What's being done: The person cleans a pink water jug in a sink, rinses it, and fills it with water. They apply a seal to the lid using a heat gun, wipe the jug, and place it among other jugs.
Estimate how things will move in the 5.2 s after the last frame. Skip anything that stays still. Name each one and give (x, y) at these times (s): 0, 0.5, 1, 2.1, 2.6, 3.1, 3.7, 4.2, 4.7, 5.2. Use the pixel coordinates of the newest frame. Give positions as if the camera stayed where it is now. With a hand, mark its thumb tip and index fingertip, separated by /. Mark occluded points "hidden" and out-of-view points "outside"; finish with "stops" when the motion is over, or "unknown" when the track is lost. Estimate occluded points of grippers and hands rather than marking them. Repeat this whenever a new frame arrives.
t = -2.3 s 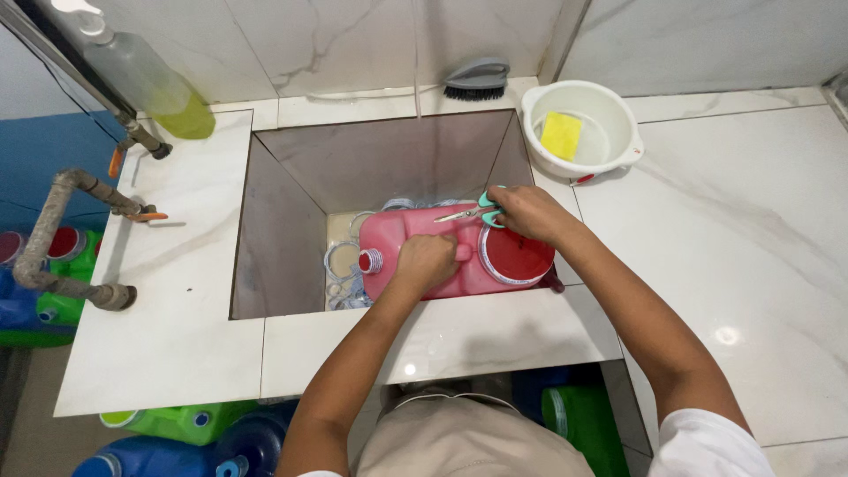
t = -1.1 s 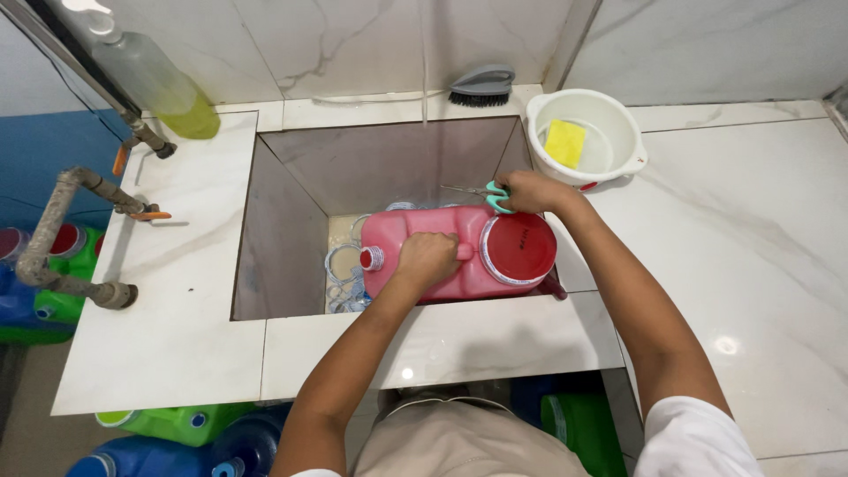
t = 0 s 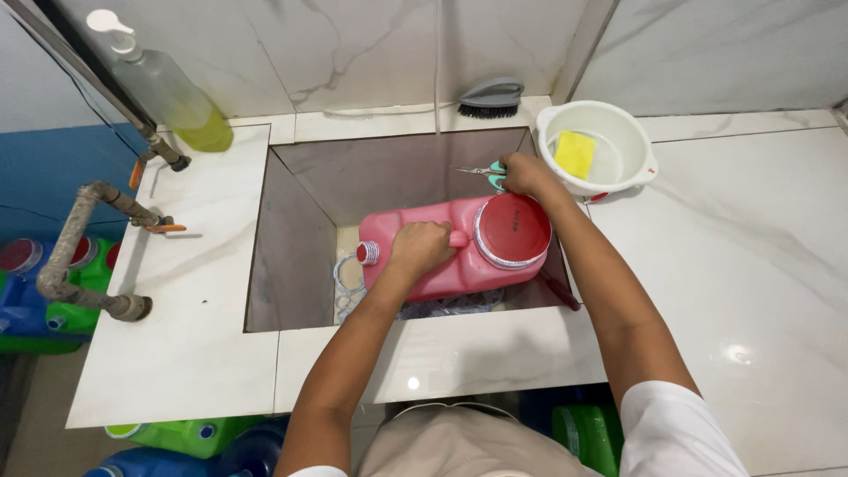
pink water jug: (450, 252) (427, 249) (401, 235) (404, 229) (404, 229) (405, 225) (409, 223) (406, 226) (405, 227) (384, 234)
large red jug lid: (513, 228) (473, 200) (343, 157) (337, 159) (346, 161) (355, 158) (362, 155) (353, 161) (347, 165) (325, 211)
teal-handled scissors: (490, 172) (532, 142) (523, 147) (476, 241) (473, 222) (446, 241) (447, 227) (480, 221) (481, 215) (461, 243)
large white plastic seal strip: (501, 261) (509, 220) (544, 193) hidden hidden hidden hidden hidden hidden hidden
small white plastic cap seal: (370, 252) (340, 261) (397, 265) (438, 224) (447, 238) hidden hidden (455, 243) (458, 235) (453, 227)
left hand: (451, 241)/(442, 238) (423, 236)/(408, 229) (382, 193)/(384, 195) (396, 172)/(390, 170) (405, 181)/(397, 178) (417, 180)/(411, 179) (422, 182)/(416, 180) (415, 185)/(407, 181) (413, 181)/(409, 179) (383, 179)/(384, 186)
right hand: (495, 185)/(497, 172) (538, 147)/(549, 140) (523, 157)/(534, 147) (486, 228)/(479, 265) (457, 226)/(470, 219) (457, 244)/(457, 230) (460, 236)/(459, 221) (463, 228)/(469, 224) (470, 222)/(471, 217) (454, 254)/(452, 238)

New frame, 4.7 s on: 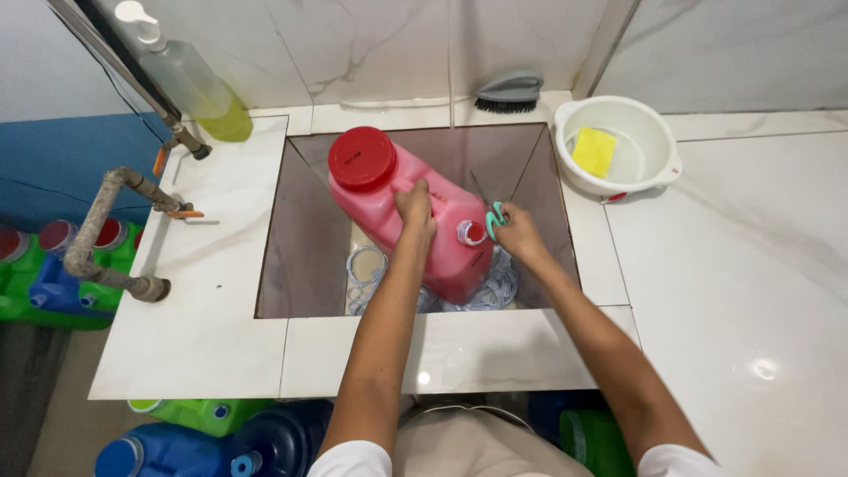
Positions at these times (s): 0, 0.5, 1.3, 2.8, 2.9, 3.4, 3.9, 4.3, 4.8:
pink water jug: (417, 221) (397, 227) (395, 235) (439, 237) (430, 237) (422, 222) (417, 221) (399, 227) (394, 230)
large red jug lid: (362, 158) (339, 203) (350, 170) (509, 174) (496, 183) (409, 148) (395, 148) (346, 166) (339, 171)
teal-handled scissors: (490, 212) (469, 239) (629, 252) stops
yellow sponge: (592, 151) (592, 151) (592, 151) hidden (433, 175) (406, 190) (392, 232) (424, 254) (387, 221)
left hand: (427, 176)/(423, 174) (397, 173)/(398, 180) (351, 238)/(354, 235) (451, 222)/(432, 208) (443, 223)/(424, 212) (407, 193)/(393, 198) (394, 188)/(380, 195) (356, 197)/(360, 218) (342, 207)/(345, 230)
right hand: (483, 219)/(484, 214) (465, 251)/(464, 234) (608, 197)/(606, 208) (444, 182)/(455, 178) (443, 174)/(451, 171) (418, 213)/(420, 188) (400, 245)/(391, 230) (412, 264)/(409, 259) (391, 237)/(393, 211)

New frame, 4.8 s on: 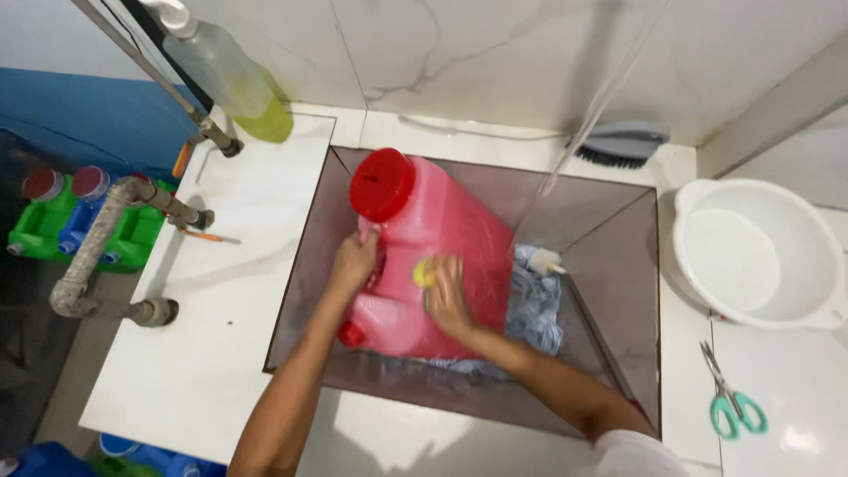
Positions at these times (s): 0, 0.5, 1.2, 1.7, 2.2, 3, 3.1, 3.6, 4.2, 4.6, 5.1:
pink water jug: (431, 261) (430, 266) (441, 276) (441, 283) (428, 276) (452, 269) (457, 270) (476, 269) (492, 274) (487, 277) (463, 261)
large red jug lid: (382, 184) (391, 187) (395, 304) (389, 314) (349, 297) (395, 290) (395, 283) (531, 251) (570, 224) (556, 224) (480, 175)
yellow sponge: (425, 273) (449, 229) (460, 185) (479, 190) (532, 250) (556, 221) (559, 216) (578, 195) (594, 244) (702, 250) (702, 250)
left hand: (377, 227)/(377, 250) (369, 229)/(382, 257) (420, 226)/(406, 196) (446, 241)/(434, 207) (422, 229)/(411, 204) (454, 210)/(441, 186) (460, 211)/(450, 181) (487, 222)/(470, 202) (524, 250)/(500, 237) (503, 253)/(480, 233) (455, 227)/(437, 224)
right hand: (426, 277)/(434, 250) (431, 251)/(438, 222) (450, 203)/(461, 174) (484, 178)/(480, 180) (521, 237)/(527, 224) (440, 237)/(437, 217) (440, 234)/(438, 226) (575, 195)/(568, 193) (608, 232)/(598, 229) (622, 155)/(615, 145) (541, 147)/(530, 159)

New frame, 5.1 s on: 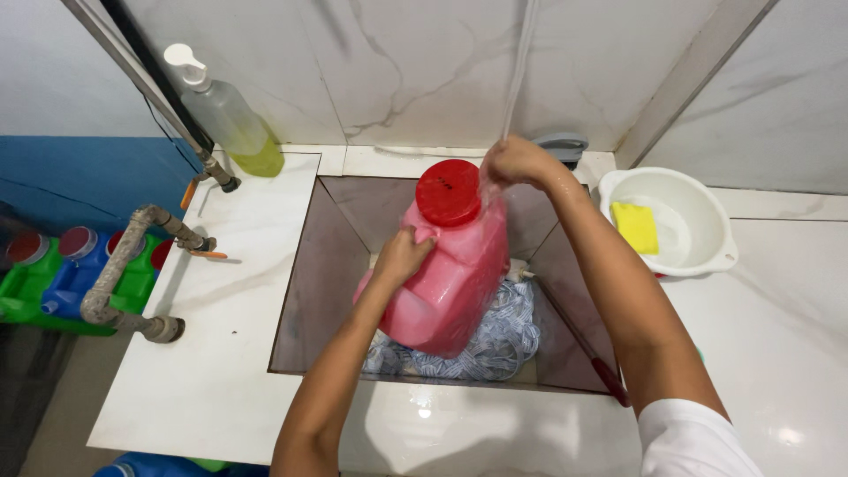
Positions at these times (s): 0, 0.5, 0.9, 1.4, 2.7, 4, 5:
pink water jug: (444, 269) (486, 261) (495, 257) (458, 264) (487, 273) (475, 284) (472, 273)
large red jug lid: (449, 192) (534, 221) (556, 215) (478, 186) (543, 242) (495, 188) (452, 160)
left hand: (433, 239)/(417, 239) (495, 218)/(492, 199) (505, 217)/(513, 199) (456, 226)/(440, 210) (487, 253)/(483, 243) (460, 261)/(466, 246) (492, 237)/(491, 218)
right hand: (496, 162)/(489, 172) (491, 160)/(475, 168) (498, 158)/(483, 168) (499, 158)/(495, 168) (508, 216)/(524, 213) (525, 180)/(516, 156) (479, 156)/(472, 145)

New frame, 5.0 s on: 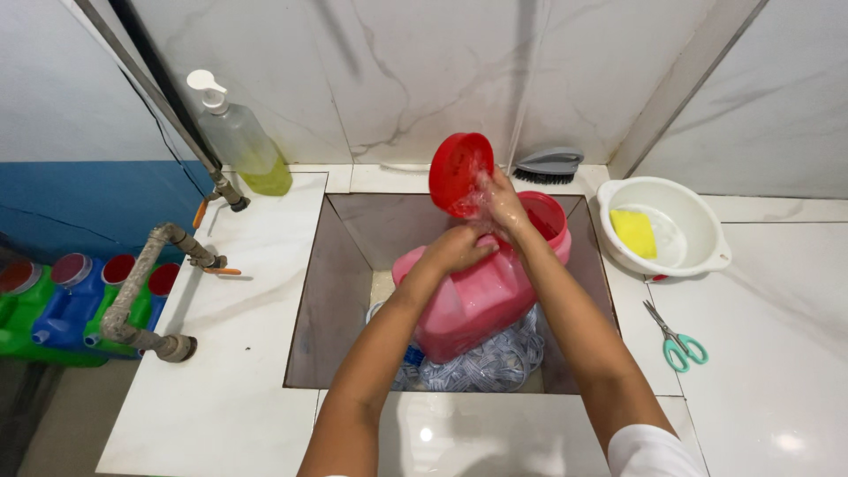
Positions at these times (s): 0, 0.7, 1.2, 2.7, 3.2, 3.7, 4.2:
pink water jug: (477, 285) (458, 286) (457, 271) (461, 277) (470, 277) (483, 278) (426, 289)
large red jug lid: (460, 174) (489, 194) (660, 273) (698, 350) stops
left hand: (495, 249)/(493, 230) (458, 255)/(443, 248) (455, 244)/(438, 235) (441, 245)/(433, 231) (466, 239)/(457, 221) (488, 241)/(469, 237) (413, 293)/(401, 282)
right hand: (480, 172)/(472, 161) (517, 183)/(521, 185) (703, 288)/(715, 268) (493, 275)/(520, 259) (500, 190)/(488, 197) (504, 162)/(494, 170) (496, 181)/(491, 189)

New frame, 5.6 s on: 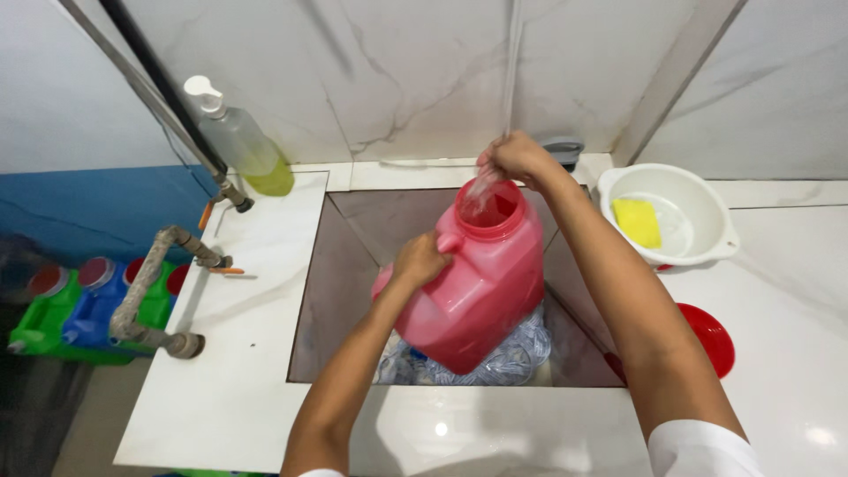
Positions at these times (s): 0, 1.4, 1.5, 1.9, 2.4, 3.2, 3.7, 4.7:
pink water jug: (466, 281) (437, 221) (410, 236) (415, 231) (402, 247) (388, 198) (439, 189) (445, 266)
left hand: (451, 257)/(441, 241) (329, 291)/(361, 285) (277, 302)/(311, 294) (282, 295)/(310, 286) (271, 299)/(299, 295) (247, 277)/(277, 269) (289, 132)/(262, 87) (428, 224)/(413, 209)
right hand: (490, 154)/(480, 163) (496, 100)/(500, 72) (472, 116)/(488, 83) (490, 112)/(501, 103) (481, 131)/(495, 127) (477, 101)/(495, 99) (500, 207)/(493, 193) (482, 215)/(485, 181)

